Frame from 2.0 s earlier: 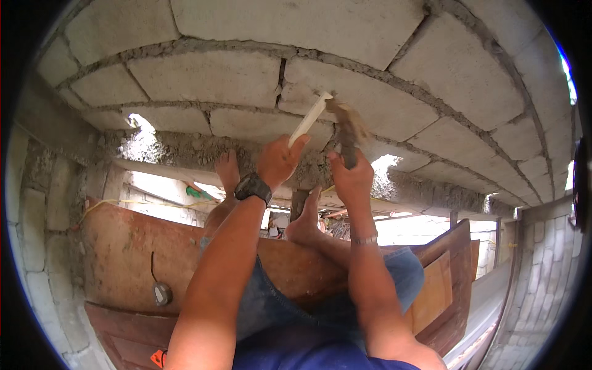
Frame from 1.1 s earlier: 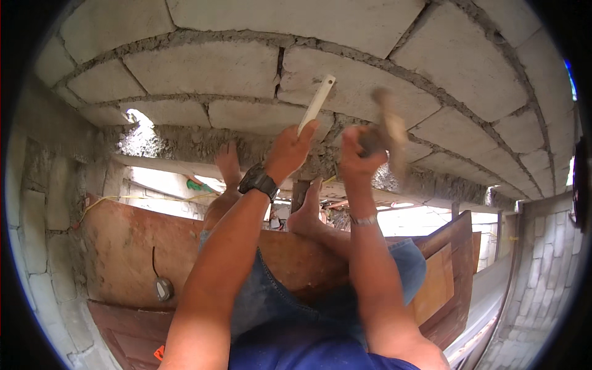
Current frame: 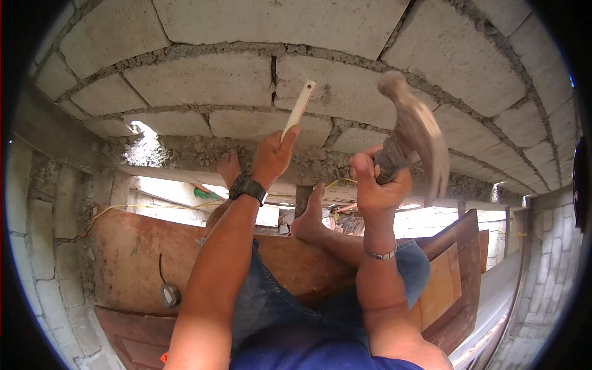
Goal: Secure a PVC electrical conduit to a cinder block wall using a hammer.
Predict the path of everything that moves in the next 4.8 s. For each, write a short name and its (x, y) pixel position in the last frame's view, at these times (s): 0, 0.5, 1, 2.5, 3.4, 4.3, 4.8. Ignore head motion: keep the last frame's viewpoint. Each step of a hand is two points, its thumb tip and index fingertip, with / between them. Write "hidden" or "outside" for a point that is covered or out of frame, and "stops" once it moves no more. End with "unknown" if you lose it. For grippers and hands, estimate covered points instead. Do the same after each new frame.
claw hammer: (405, 143) (386, 144) (335, 115) (361, 155) (347, 179) (349, 176) (353, 175)
short white PVC conduit: (299, 108) (302, 110) (301, 111) (292, 116) (302, 120) (305, 112) (307, 112)
right hand: (357, 151)/(362, 157) (343, 136)/(349, 131) (337, 133)/(345, 131) (334, 151)/(344, 149) (333, 190)/(340, 190) (330, 188)/(338, 183) (328, 182)/(336, 181)

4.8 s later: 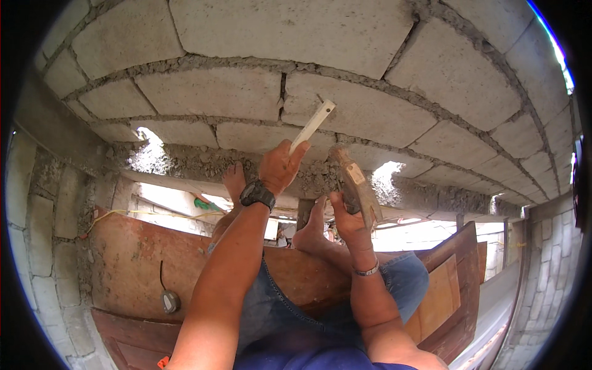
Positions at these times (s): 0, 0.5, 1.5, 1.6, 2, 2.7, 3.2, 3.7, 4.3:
claw hammer: (355, 189) (324, 141) (297, 206) (327, 164) (321, 153) (342, 143) (332, 116) (303, 293) (302, 282)
short white PVC conduit: (312, 128) (299, 126) (295, 118) (300, 119) (308, 113) (296, 118) (299, 119) (293, 173) (278, 172)
left hand: (306, 145)/(291, 154) (297, 144)/(290, 156) (290, 143)/(284, 146) (298, 141)/(290, 153) (298, 146)/(293, 148) (294, 135)/(285, 150) (300, 138)/(286, 149) (287, 191)/(269, 191) (272, 191)/(256, 193)
right hand: (331, 195)/(339, 194) (329, 166)/(338, 164) (312, 182)/(324, 174) (325, 150)/(335, 148) (322, 153)/(334, 146) (328, 150)/(344, 143) (330, 138)/(341, 139) (313, 300)/(319, 294) (312, 288)/(313, 283)

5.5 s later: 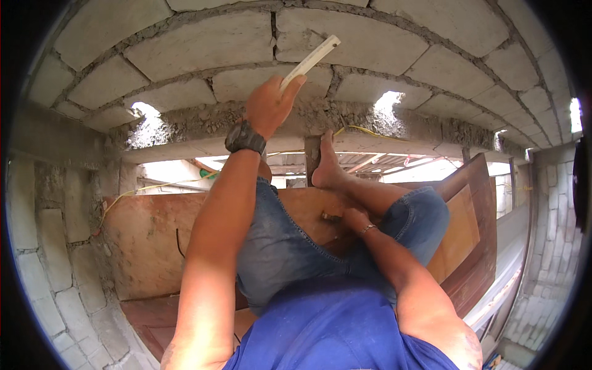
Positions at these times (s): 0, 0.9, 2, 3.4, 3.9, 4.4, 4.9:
claw hammer: (332, 217) (348, 120) (323, 62) (367, 118) (342, 92) (337, 89) (375, 99)
short white PVC conduit: (309, 63) (298, 57) (289, 57) (304, 77) (300, 74) (307, 72) (316, 71)
left hand: (303, 80)/(286, 93) (293, 73)/(279, 84) (288, 73)/(281, 88) (300, 88)/(280, 100) (297, 87)/(276, 98) (304, 86)/(282, 97) (313, 86)/(292, 94)
right hand: (343, 220)/(346, 220) (340, 140)/(350, 130) (330, 82)/(338, 77) (349, 126)/(352, 137) (328, 99)/(332, 102) (324, 106)/(330, 105) (350, 109)/(351, 115)

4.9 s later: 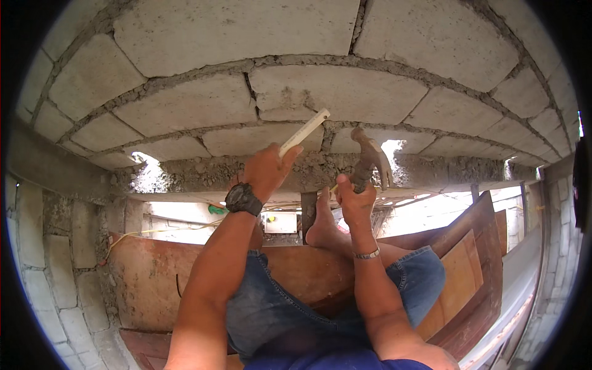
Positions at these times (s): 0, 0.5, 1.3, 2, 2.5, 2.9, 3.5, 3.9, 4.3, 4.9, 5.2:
claw hammer: (367, 162) (333, 146) (365, 174) (336, 151) (342, 157) (346, 160) (345, 146) (336, 144) (369, 164) (402, 206) (369, 194)
short white PVC conduit: (303, 132) (298, 131) (312, 136) (307, 139) (307, 138) (308, 136) (312, 134) (307, 133) (320, 141) (315, 137) (311, 134)
left hand: (299, 151)/(279, 157) (294, 150)/(275, 162) (305, 154)/(284, 159) (304, 155)/(281, 158) (300, 152)/(277, 154) (299, 154)/(277, 157) (309, 152)/(285, 159) (304, 150)/(280, 158) (315, 159)/(290, 161) (308, 152)/(284, 155) (307, 151)/(285, 156)
right hand: (338, 176)/(341, 181) (315, 168)/(323, 167) (342, 185)/(346, 193) (322, 163)/(329, 166) (325, 174)/(327, 177) (329, 173)/(334, 172) (327, 158)/(329, 164) (328, 159)/(331, 162) (353, 185)/(359, 186) (362, 183)/(361, 184) (339, 182)/(341, 185)

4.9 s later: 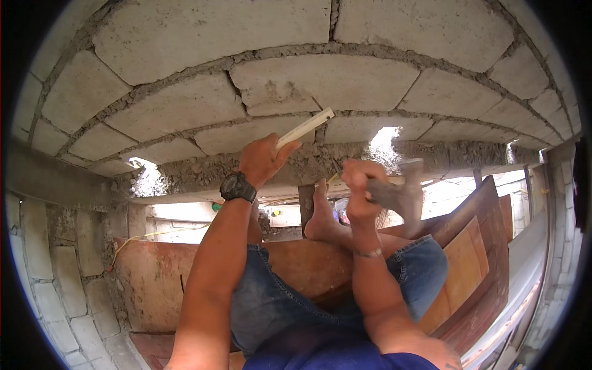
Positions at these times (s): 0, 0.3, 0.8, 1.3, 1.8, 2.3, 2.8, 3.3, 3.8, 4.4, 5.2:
claw hammer: (396, 196) (363, 184) (380, 211) (339, 138) (340, 137) (381, 159) (407, 179) (394, 200) (383, 182) (370, 135) (356, 156)
short white PVC conduit: (304, 129) (301, 126) (302, 128) (307, 126) (306, 116) (316, 127) (311, 127) (309, 126) (314, 124) stops
left hand: (297, 144)/(275, 149) (297, 144)/(277, 150) (295, 143)/(273, 148) (303, 145)/(281, 153) (302, 141)/(283, 153) (310, 146)/(287, 149) (304, 143)/(281, 149) (300, 144)/(277, 148) (308, 143)/(286, 150) (309, 145)/(285, 152) (316, 139)/(298, 154)
right hand: (352, 174)/(352, 175) (331, 174)/(333, 176) (333, 177)/(338, 169) (333, 152)/(335, 155) (325, 163)/(331, 170) (355, 170)/(358, 181) (368, 171)/(367, 179) (334, 179)/(342, 168) (344, 161)/(348, 162) (339, 158)/(341, 169) (338, 179)/(343, 188)

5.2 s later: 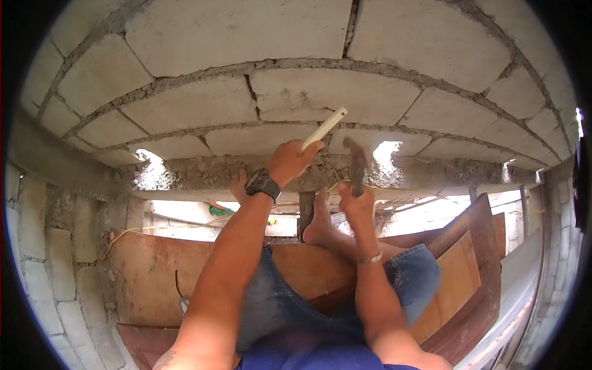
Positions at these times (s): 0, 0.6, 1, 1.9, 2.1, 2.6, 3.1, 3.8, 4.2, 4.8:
claw hammer: (358, 165) (340, 197) (362, 193) (361, 189) (418, 198) (410, 213) (376, 190) (407, 166) (377, 125) (387, 155)
short white PVC conduit: (324, 129) (324, 137) (330, 129) (328, 129) (330, 132) (328, 131) (331, 130) (340, 126) stops
left hand: (322, 145)/(305, 159) (320, 155)/(301, 161) (324, 149)/(305, 155) (323, 148)/(304, 154) (327, 149)/(307, 155) (329, 150)/(317, 160) (336, 151)/(326, 163) (346, 148)/(336, 167) (347, 147)/(337, 166) (341, 151)/(327, 163)
right hand: (341, 185)/(345, 194) (328, 217)/(334, 214) (344, 209)/(347, 215) (342, 207)/(347, 213) (379, 198)/(376, 195) (369, 181)/(370, 178) (345, 158)/(354, 163) (365, 147)/(374, 140) (362, 146)/(372, 149) (363, 175)/(369, 185)

